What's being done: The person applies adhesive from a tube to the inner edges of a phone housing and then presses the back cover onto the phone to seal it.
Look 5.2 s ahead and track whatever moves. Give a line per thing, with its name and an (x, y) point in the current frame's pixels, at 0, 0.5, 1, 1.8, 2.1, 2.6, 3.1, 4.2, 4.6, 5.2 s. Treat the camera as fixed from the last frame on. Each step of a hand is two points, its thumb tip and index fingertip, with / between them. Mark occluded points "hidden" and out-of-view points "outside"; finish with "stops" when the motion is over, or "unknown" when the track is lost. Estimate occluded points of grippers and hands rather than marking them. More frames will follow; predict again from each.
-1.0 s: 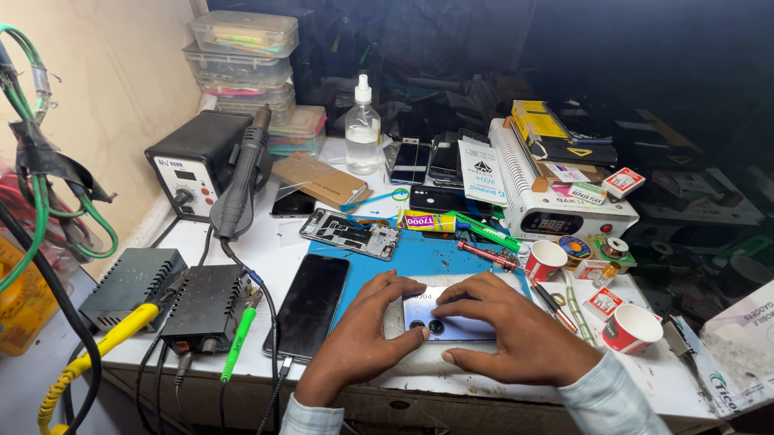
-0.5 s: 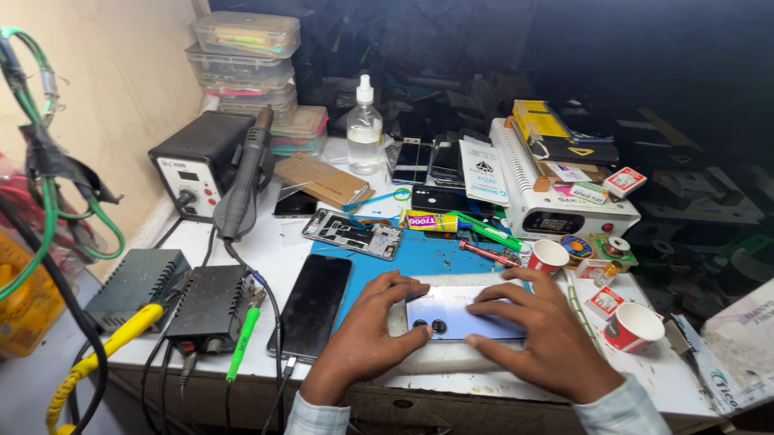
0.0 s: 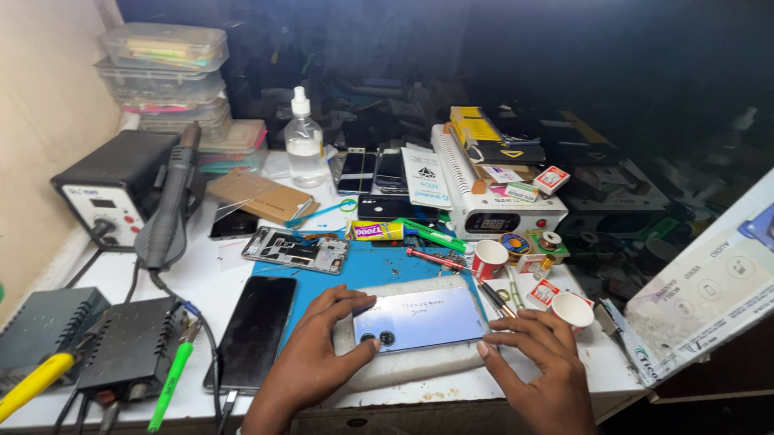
light blue POCO smartphone: (418, 319) (418, 319) (418, 319) (422, 321) (420, 318) (437, 334) (427, 425) (404, 399) (400, 371) (383, 242)
left hand: (372, 347)/(370, 302) (375, 344)/(375, 300) (470, 327)/(475, 304) (418, 337)/(386, 294) (413, 339)/(375, 294) (392, 353)/(396, 329) (381, 402)/(371, 393) (397, 411)/(397, 393) (396, 391)/(387, 367) (386, 233)/(384, 225)
right hand: (482, 352)/(488, 332) (478, 347)/(479, 329) (483, 348)/(484, 329) (483, 354)/(482, 334) (483, 355)/(483, 334) (480, 330)/(470, 304) (494, 429)/(496, 404) outside/(468, 421) (482, 417)/(469, 399) (444, 264)/(418, 267)

